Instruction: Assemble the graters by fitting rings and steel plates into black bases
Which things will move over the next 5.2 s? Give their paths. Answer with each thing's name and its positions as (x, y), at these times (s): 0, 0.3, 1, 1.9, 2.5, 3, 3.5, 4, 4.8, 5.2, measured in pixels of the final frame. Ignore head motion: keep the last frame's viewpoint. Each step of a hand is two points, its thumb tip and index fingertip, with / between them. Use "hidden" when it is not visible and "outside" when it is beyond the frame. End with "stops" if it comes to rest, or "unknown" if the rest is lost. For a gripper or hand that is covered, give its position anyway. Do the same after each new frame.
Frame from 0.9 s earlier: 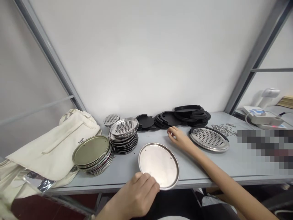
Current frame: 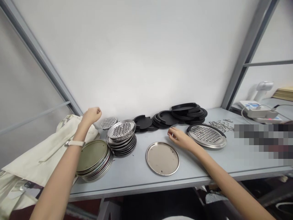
flat perforated steel disc: (109, 123) (109, 123) (110, 123) (172, 174) (165, 162) (164, 162) stops
left hand: (101, 114)/(102, 114) (103, 123)/(102, 124) (104, 124)/(103, 123) (153, 157)/(156, 160) (152, 151)/(155, 152) (147, 156)/(152, 149) (148, 158)/(152, 154) stops
right hand: (170, 135)/(169, 137) (169, 136)/(169, 138) (169, 135)/(169, 139) (173, 131)/(173, 134) (172, 132)/(172, 136) (171, 166)/(165, 159) (170, 167)/(164, 161) (170, 168)/(164, 160) (170, 170)/(163, 159) (170, 167)/(163, 158)

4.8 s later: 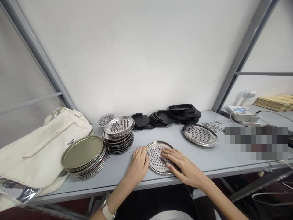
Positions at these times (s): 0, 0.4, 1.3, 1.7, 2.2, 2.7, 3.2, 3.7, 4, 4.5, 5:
round solid steel tray: (161, 158) (161, 158) (161, 158) (161, 158) (161, 158) (160, 158) (160, 158) (160, 158) (161, 158) (153, 158) (154, 159)
flat perforated steel disc: (161, 158) (161, 157) (161, 157) (161, 157) (161, 158) (160, 158) (160, 157) (161, 158) (161, 158) (153, 158) (154, 159)
left hand: (146, 155)/(151, 152) (146, 156)/(151, 153) (146, 156)/(151, 153) (147, 156)/(151, 153) (150, 158)/(153, 154) (160, 175)/(158, 176) (160, 175)/(158, 176) (159, 175)/(159, 177) (160, 176)/(159, 177) (159, 178)/(165, 175) (147, 154)/(149, 151)
right hand: (168, 166)/(161, 156) (168, 163)/(161, 155) (169, 166)/(160, 160) (170, 165)/(162, 162) (167, 166)/(162, 164) (167, 165)/(164, 161) (166, 166)/(166, 166) (171, 157)/(171, 149) (168, 160)/(169, 152) (170, 160)/(171, 148) (167, 155)/(169, 157)

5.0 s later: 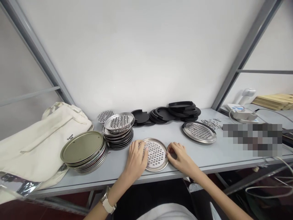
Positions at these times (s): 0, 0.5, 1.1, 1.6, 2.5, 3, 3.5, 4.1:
left hand: (146, 149)/(149, 147) (147, 150)/(148, 149) (154, 156)/(156, 147) (156, 157)/(156, 146) (164, 179)/(157, 145) (164, 178)/(156, 146) stops
right hand: (167, 151)/(168, 153) (161, 143)/(157, 141) (159, 150)/(155, 145) (160, 149)/(157, 145) (161, 149)/(155, 147) (160, 150)/(156, 147) stops

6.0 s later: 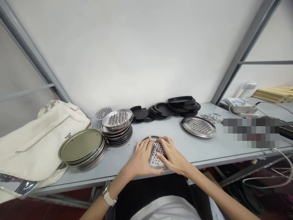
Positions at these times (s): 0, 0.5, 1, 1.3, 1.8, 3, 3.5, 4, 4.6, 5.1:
right hand: (157, 153)/(156, 143) (160, 146)/(156, 141) (160, 147)/(156, 143) (159, 148)/(156, 143) (158, 149)/(155, 143) (159, 148)/(156, 143) (159, 151)/(157, 151) (158, 149)/(157, 150) stops

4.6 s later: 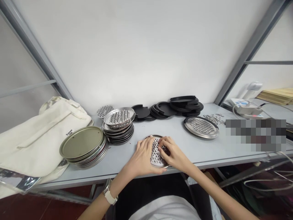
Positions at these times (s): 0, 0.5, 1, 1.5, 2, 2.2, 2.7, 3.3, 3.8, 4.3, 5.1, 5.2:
right hand: (161, 148)/(160, 150) (160, 150)/(161, 151) (159, 150)/(160, 151) (160, 151)/(161, 151) (162, 147)/(162, 147) (161, 147)/(159, 143) stops

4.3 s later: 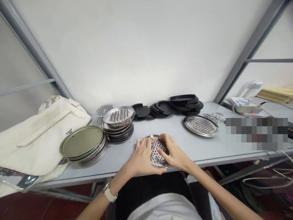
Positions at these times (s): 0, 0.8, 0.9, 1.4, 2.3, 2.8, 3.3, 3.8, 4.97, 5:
flat perforated steel disc: (156, 152) (156, 152) (156, 152) (156, 151) (159, 151) (157, 151) (156, 150) (155, 149) (159, 146) (159, 146)
left hand: (166, 173)/(158, 141) (165, 174)/(160, 142) (165, 174)/(160, 141) (166, 173)/(159, 141) (166, 172)/(157, 141) (142, 144)/(147, 140) (139, 146)/(146, 139) (139, 145)/(145, 138) (130, 125)/(130, 119) (128, 124)/(128, 118)
right hand: (158, 148)/(159, 142) (158, 148)/(159, 142) (159, 148)/(159, 141) (162, 144)/(159, 141) (172, 134)/(172, 132) (160, 154)/(156, 145) (158, 159)/(155, 145) (159, 157)/(155, 143) (161, 148)/(157, 143) (161, 148)/(157, 143)

